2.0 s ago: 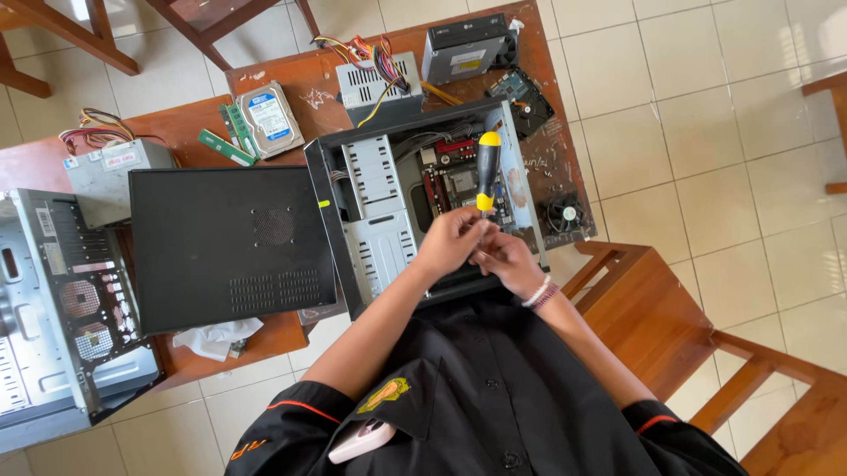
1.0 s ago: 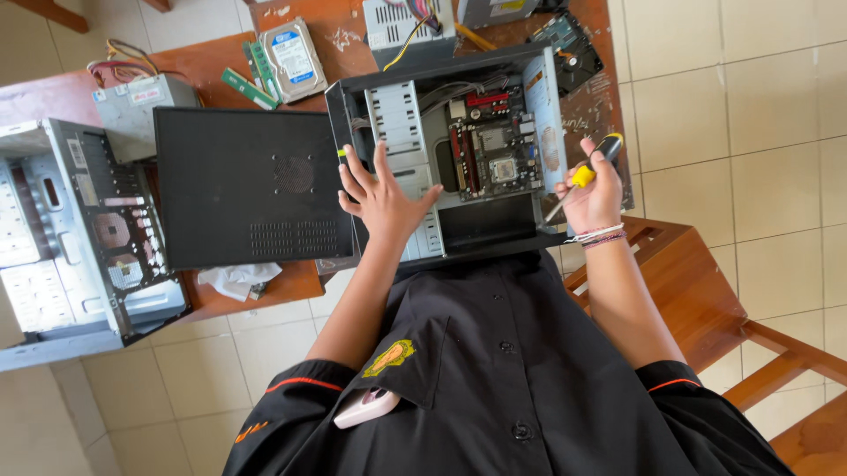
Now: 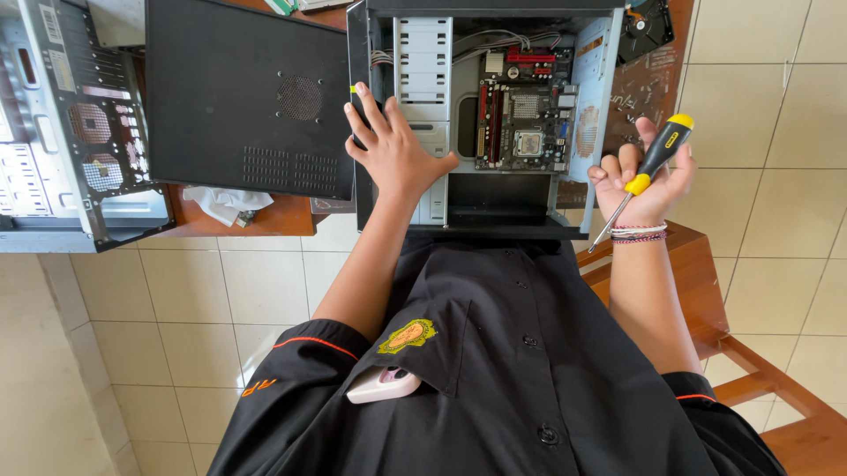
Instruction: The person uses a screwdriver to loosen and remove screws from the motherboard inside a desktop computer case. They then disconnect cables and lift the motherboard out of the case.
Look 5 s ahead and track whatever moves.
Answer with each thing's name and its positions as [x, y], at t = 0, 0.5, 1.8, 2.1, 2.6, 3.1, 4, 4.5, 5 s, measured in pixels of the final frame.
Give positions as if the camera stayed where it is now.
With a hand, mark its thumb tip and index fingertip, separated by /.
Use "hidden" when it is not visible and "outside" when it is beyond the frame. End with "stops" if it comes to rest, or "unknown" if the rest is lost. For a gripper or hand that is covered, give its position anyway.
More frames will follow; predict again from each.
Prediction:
yellow and black screwdriver: [647, 172] [642, 132] [555, 63] [512, 45] stops
left hand: [454, 158]/[390, 104] [444, 140]/[392, 92] [501, 84]/[518, 66] [496, 75]/[489, 64] stops
right hand: [680, 145]/[636, 127] [679, 119]/[666, 114] [561, 64]/[595, 32] [504, 59]/[513, 27] [498, 62]/[509, 34] stops

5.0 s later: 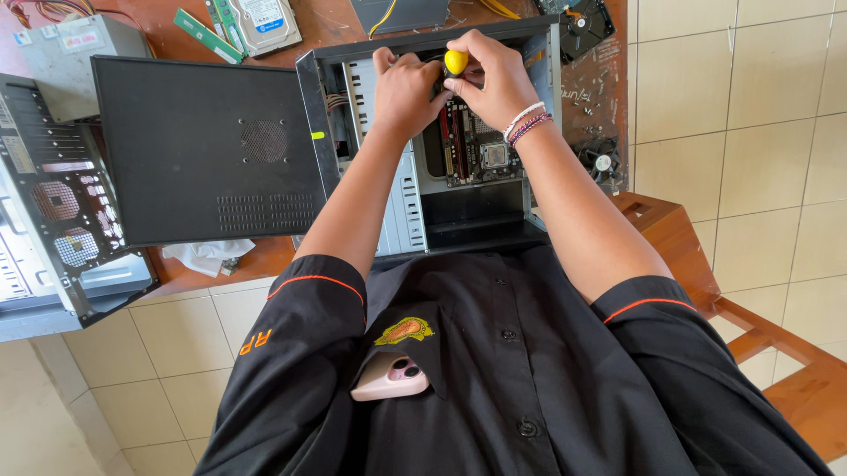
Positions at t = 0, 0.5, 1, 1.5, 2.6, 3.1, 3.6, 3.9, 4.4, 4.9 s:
yellow and black screwdriver: [454, 63] [454, 65] [456, 78] [454, 72] [460, 70] [454, 81] [449, 77] [458, 71] [456, 77] [457, 83]
left hand: [449, 90]/[432, 85] [449, 92]/[432, 86] [450, 92]/[434, 90] [450, 94]/[442, 70] [435, 89]/[446, 79] [449, 94]/[439, 90] [437, 94]/[439, 81] [449, 92]/[449, 79] [446, 96]/[444, 83] [444, 96]/[436, 91]
right hand: [446, 85]/[448, 53] [445, 85]/[447, 55] [442, 89]/[444, 75] [440, 82]/[450, 48] [445, 88]/[441, 63] [468, 84]/[452, 93] [444, 80]/[452, 71] [468, 85]/[432, 38] [463, 87]/[449, 75] [463, 92]/[452, 80]

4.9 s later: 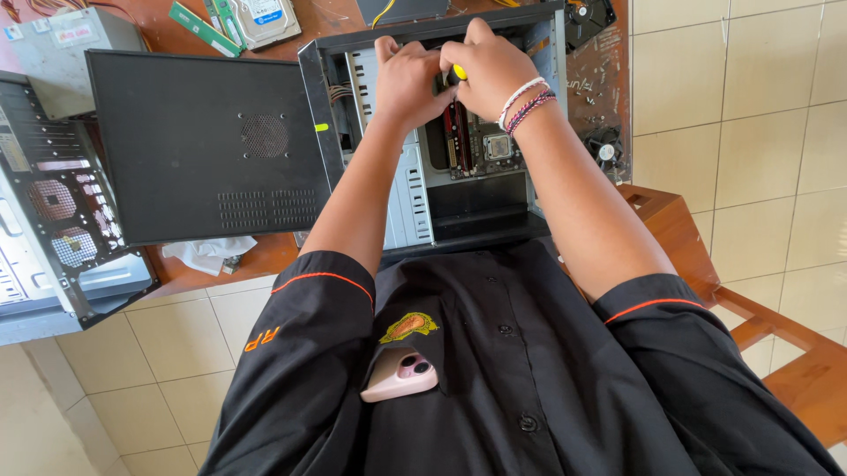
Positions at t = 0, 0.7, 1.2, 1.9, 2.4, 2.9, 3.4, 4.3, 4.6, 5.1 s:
yellow and black screwdriver: [458, 73] [462, 64] [466, 60] [454, 75] [466, 62] [485, 59] [544, 54] [747, 50] [802, 60] [796, 133]
left hand: [444, 87]/[437, 81] [459, 85]/[442, 77] [458, 84]/[444, 74] [447, 90]/[443, 80] [448, 82]/[449, 69] [460, 78]/[456, 62] [461, 88]/[459, 68] [579, 61]/[582, 64] [637, 59]/[639, 64] [591, 72]/[589, 71]
right hand: [465, 81]/[454, 70] [443, 61]/[471, 66] [437, 67]/[460, 44] [453, 89]/[452, 70] [446, 70]/[463, 60] [472, 59]/[487, 55] [574, 28]/[578, 35] [810, 59]/[777, 61] outside/[831, 72] outside/[832, 135]

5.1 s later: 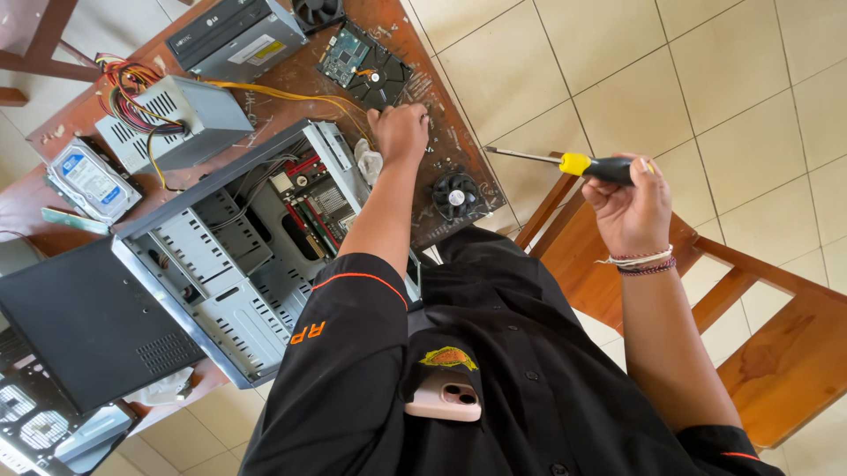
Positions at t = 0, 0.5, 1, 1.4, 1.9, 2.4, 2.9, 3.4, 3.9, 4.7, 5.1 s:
yellow and black screwdriver: [585, 165] [586, 167] [506, 148] [377, 204] [341, 210] [275, 301] [312, 275] [309, 273] [308, 272] [307, 277] [300, 280]
left hand: [424, 121]/[424, 119] [419, 116]/[414, 100] [263, 216]/[265, 201] [252, 264]/[247, 249] [258, 278]/[258, 258] [298, 295]/[291, 268] [331, 276]/[315, 266] [324, 282]/[308, 266] [324, 278]/[308, 261] [324, 281]/[307, 268] [312, 278]/[302, 271]
right hand: [642, 160]/[620, 157] [634, 159]/[615, 159] [552, 133]/[535, 136] [409, 180]/[402, 176] [364, 192]/[375, 174] [274, 302]/[281, 268] [284, 308]/[279, 287] [288, 300]/[281, 282] [285, 300]/[278, 283] [284, 306]/[275, 288] [276, 309]/[266, 290]

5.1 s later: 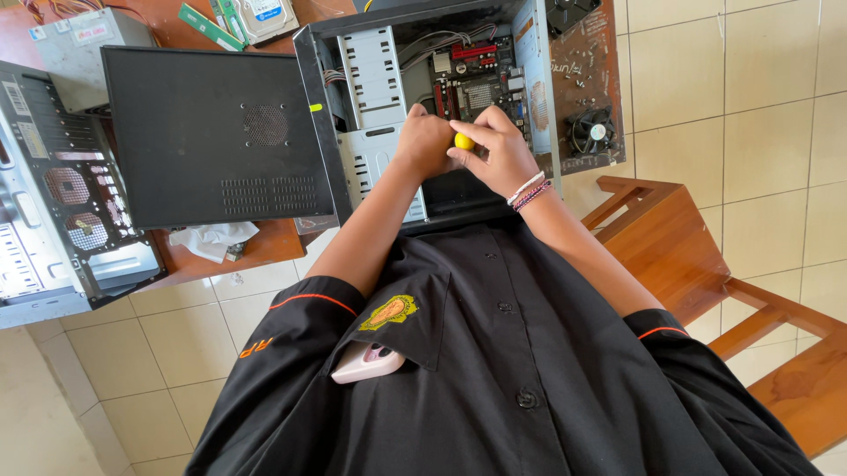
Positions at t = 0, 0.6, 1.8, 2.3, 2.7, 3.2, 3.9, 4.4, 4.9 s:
right hand: [450, 148]/[453, 122] [452, 153]/[457, 134] [454, 143]/[456, 129] [456, 148]/[451, 120] [463, 154]/[446, 130] [463, 153]/[444, 125] [463, 157]/[453, 148] stops

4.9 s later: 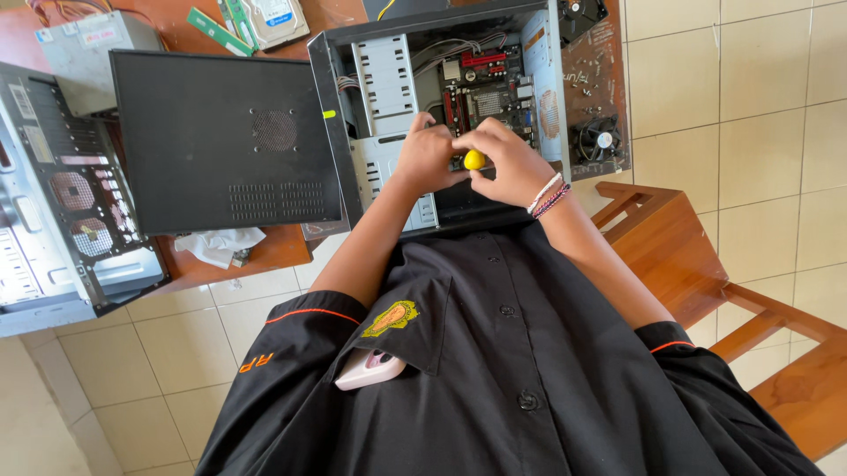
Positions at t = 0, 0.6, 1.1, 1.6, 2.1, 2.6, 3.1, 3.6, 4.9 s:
yellow and black screwdriver: [472, 160] [476, 150] [476, 155] [474, 154] [472, 156] [474, 154] [473, 152] [478, 147] [564, 118]
left hand: [465, 172]/[458, 159] [470, 166]/[462, 154] [468, 161]/[463, 155] [467, 165]/[466, 150] [466, 170]/[465, 156] [464, 168]/[465, 152] [463, 165]/[465, 148] [466, 160]/[461, 151] [456, 178]/[452, 178]
right hand: [473, 168]/[463, 151] [461, 178]/[461, 139] [458, 170]/[475, 135] [462, 164]/[470, 119] [469, 171]/[462, 128] [468, 171]/[465, 139] [468, 167]/[465, 127] [468, 158]/[475, 128] [585, 100]/[596, 101]

